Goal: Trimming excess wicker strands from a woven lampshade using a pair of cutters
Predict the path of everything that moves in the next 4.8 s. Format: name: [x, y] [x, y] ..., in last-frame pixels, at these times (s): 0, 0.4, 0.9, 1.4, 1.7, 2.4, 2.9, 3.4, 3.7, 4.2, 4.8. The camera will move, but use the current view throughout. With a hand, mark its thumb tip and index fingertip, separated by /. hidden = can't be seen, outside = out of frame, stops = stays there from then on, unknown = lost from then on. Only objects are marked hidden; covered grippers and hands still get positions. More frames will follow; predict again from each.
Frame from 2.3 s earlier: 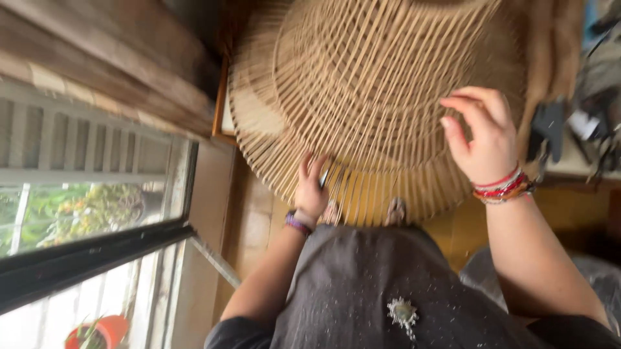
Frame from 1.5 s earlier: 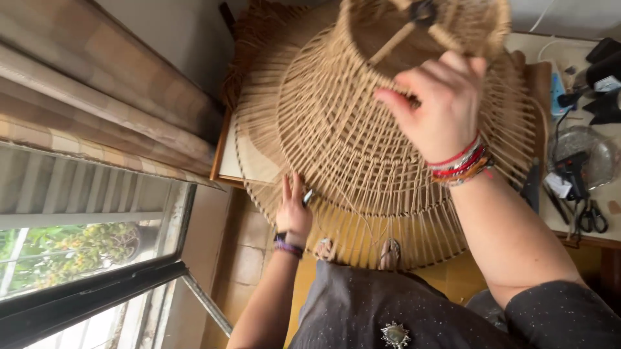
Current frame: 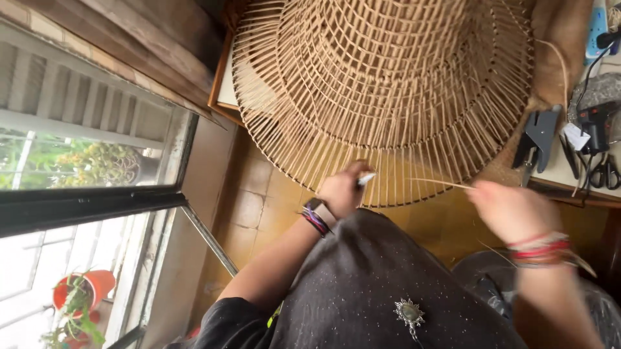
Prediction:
yellow and black pliers: [363, 180] [324, 184] [339, 183] [315, 175] [275, 148] [245, 129] [247, 123] [273, 132] [287, 141] [283, 139] [337, 149]
long wicker strand: [441, 182] [428, 167] [373, 178] [331, 169] [318, 139] [306, 124] [317, 110] [307, 125] [307, 131] [290, 96] [288, 96]
left hand: [358, 185]/[372, 171] [325, 190]/[329, 185] [317, 182]/[317, 180] [324, 170]/[324, 168] [261, 153]/[262, 160] [237, 122]/[244, 138] [237, 129]/[238, 135] [255, 137]/[260, 139] [292, 143]/[298, 140] [290, 105]/[303, 105] [289, 101]/[287, 99]
right hand: [476, 188]/[481, 206] [472, 182]/[468, 181] [390, 184]/[392, 182] [333, 167]/[335, 162] [343, 153]/[345, 148] [355, 136]/[362, 133] [355, 131]/[362, 130] [335, 134]/[340, 132] [344, 137]/[349, 137] [281, 166]/[295, 146] [338, 173]/[327, 168]

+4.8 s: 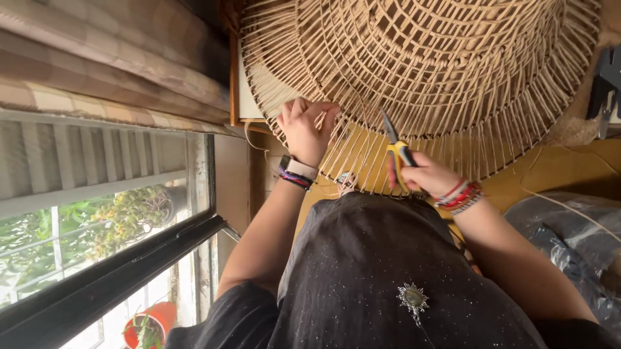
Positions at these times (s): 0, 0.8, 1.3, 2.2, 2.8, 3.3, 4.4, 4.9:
yellow and black pliers: [399, 151] [376, 147] [374, 152] [409, 163] [404, 143] [418, 159] [431, 154] [504, 156]
long wicker strand: [335, 106] [352, 91] [356, 89] [324, 106] [325, 94] [325, 109] [329, 109] [390, 118]
left hand: [337, 110]/[334, 109] [350, 91]/[343, 91] [359, 88]/[349, 85] [381, 134]/[380, 130] [373, 132]/[362, 111] [383, 128]/[376, 129] [400, 125]/[391, 129] [411, 138]/[387, 131]
right hand: [406, 178]/[391, 174] [375, 174]/[362, 163] [370, 178]/[358, 170] [410, 190]/[417, 180] [405, 165]/[414, 161] [428, 185]/[415, 183] [447, 179]/[424, 173] [520, 181]/[526, 164]

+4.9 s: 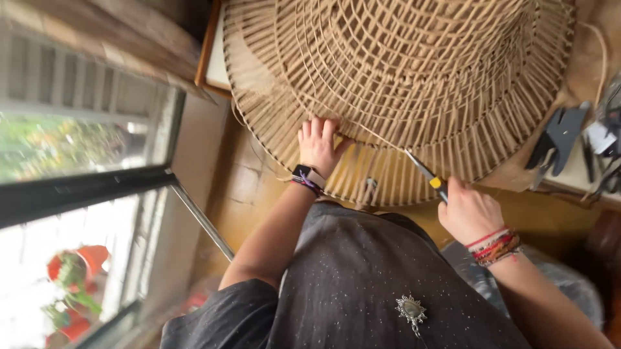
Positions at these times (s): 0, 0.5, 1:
yellow and black pliers: [435, 181] [399, 164] [414, 155]
long wicker strand: [344, 118] [294, 95] [292, 91]
left hand: [355, 142]/[335, 129] [364, 137]/[356, 140] [375, 146]/[345, 135]
right hand: [441, 208]/[451, 193] [412, 189]/[394, 181] [430, 169]/[426, 162]

